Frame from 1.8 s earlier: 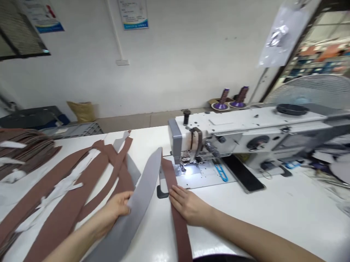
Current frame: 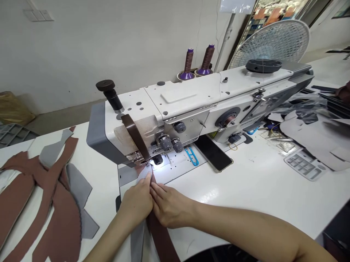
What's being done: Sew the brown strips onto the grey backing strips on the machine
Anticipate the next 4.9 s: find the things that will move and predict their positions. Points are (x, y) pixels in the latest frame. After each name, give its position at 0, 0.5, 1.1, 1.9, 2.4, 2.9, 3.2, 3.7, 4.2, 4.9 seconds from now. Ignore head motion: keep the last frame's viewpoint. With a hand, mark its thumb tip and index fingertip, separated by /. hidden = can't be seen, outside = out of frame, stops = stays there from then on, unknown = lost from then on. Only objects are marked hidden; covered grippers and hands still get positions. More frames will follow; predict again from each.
narrow brown fabric strip: (156, 227) (157, 227) (158, 229) (156, 229) (155, 230) (154, 230) (152, 230) (150, 228) (149, 227) (148, 218)
curved grey-backed strip: (138, 233) (138, 233) (136, 234) (140, 231) (142, 231) (140, 231) (139, 231) (137, 233) (132, 231) (139, 173)
left hand: (144, 192)/(150, 175) (145, 192)/(152, 174) (144, 191)/(150, 174) (146, 190)/(151, 174) (145, 186)/(150, 171) (145, 187)/(150, 172) (144, 187)/(150, 172) (145, 186)/(151, 172) (145, 185)/(149, 172) (142, 188)/(151, 177)

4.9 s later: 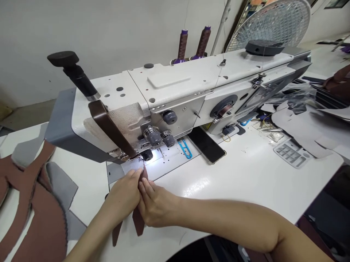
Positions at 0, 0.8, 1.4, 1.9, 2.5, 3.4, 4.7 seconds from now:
narrow brown fabric strip: (139, 215) (145, 175) (144, 170) (145, 176) hidden hidden (46, 129)
curved grey-backed strip: (130, 169) (135, 166) (135, 164) (137, 165) (139, 164) (140, 165) (85, 130)
left hand: (133, 184)/(143, 172) (139, 176)/(145, 178) (138, 177)/(144, 169) (139, 178)/(144, 178) (138, 171)/(143, 166) (135, 173)/(142, 175) (134, 168)/(140, 168)
right hand: (141, 205)/(139, 193) (143, 200)/(139, 191) (145, 195)/(139, 185) (146, 195)/(140, 187) (148, 187)/(140, 177) (150, 186)/(142, 173) (155, 185)/(143, 173)

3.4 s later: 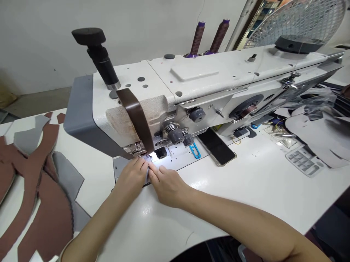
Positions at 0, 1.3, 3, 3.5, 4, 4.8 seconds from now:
narrow brown fabric strip: hidden (54, 118) hidden hidden (115, 219) (113, 219)
curved grey-backed strip: (147, 162) (93, 122) hidden hidden (129, 229) hidden
left hand: (142, 169)/(149, 171) (141, 164)/(146, 165) unknown

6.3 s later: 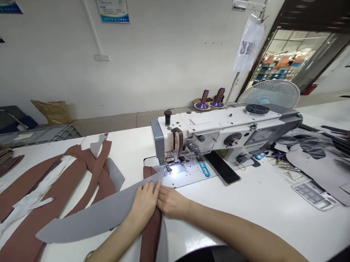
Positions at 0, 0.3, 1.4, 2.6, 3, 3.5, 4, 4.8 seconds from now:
narrow brown fabric strip: (151, 234) (162, 231) (171, 220) (174, 218) (172, 221) (167, 218) stops
curved grey-backed strip: (163, 244) (173, 240) (183, 229) (187, 228) (185, 231) (178, 226) (176, 227) (174, 228)
curved grey-backed strip: (104, 215) (129, 218) (142, 198) (143, 198) (146, 198) (149, 195) (150, 193) (158, 215)
left hand: (150, 194)/(160, 182) (159, 192)/(164, 179) (161, 186)/(168, 178) (166, 180)/(170, 175) (166, 185)/(169, 179) (167, 183)/(169, 177) stops
right hand: (158, 202)/(156, 201) (169, 201)/(164, 195) (171, 195)/(168, 192) (173, 189)/(170, 186) (175, 193)/(174, 193) (174, 192)/(174, 192) (174, 192)/(174, 192) (173, 189)/(171, 188)

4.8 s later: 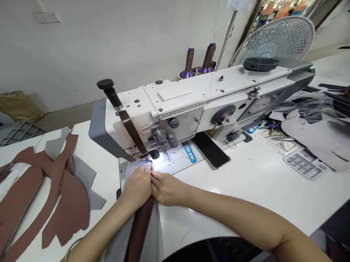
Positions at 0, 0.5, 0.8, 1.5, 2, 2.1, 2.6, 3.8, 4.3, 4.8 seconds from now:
narrow brown fabric strip: (141, 224) (140, 221) (141, 220) (143, 216) (147, 214) (148, 213) (152, 209) (146, 206) (146, 197) (146, 187)
curved grey-backed strip: (121, 237) (121, 236) (123, 234) (127, 228) (130, 222) (131, 220) (132, 216) (141, 165) (142, 166) (146, 167)
left hand: (145, 178)/(150, 170) (145, 179)/(151, 172) (144, 180)/(150, 170) (144, 180)/(151, 171) (144, 179)/(150, 169) (144, 180)/(150, 169) (144, 182)/(150, 168) (144, 175)/(150, 168) (143, 178)/(148, 178) (142, 176)/(149, 172)

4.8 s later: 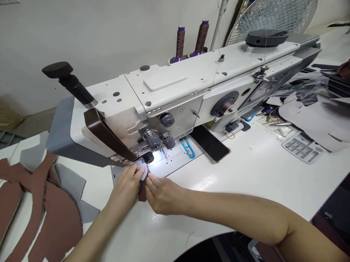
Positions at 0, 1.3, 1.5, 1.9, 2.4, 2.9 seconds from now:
left hand: (137, 178)/(145, 173) (137, 169)/(144, 166) (137, 169)/(142, 165) (134, 168)/(140, 164) (133, 166)/(138, 167) (135, 168)/(140, 165)
right hand: (150, 191)/(145, 185) (145, 188)/(140, 182) (144, 191)/(138, 181) stops

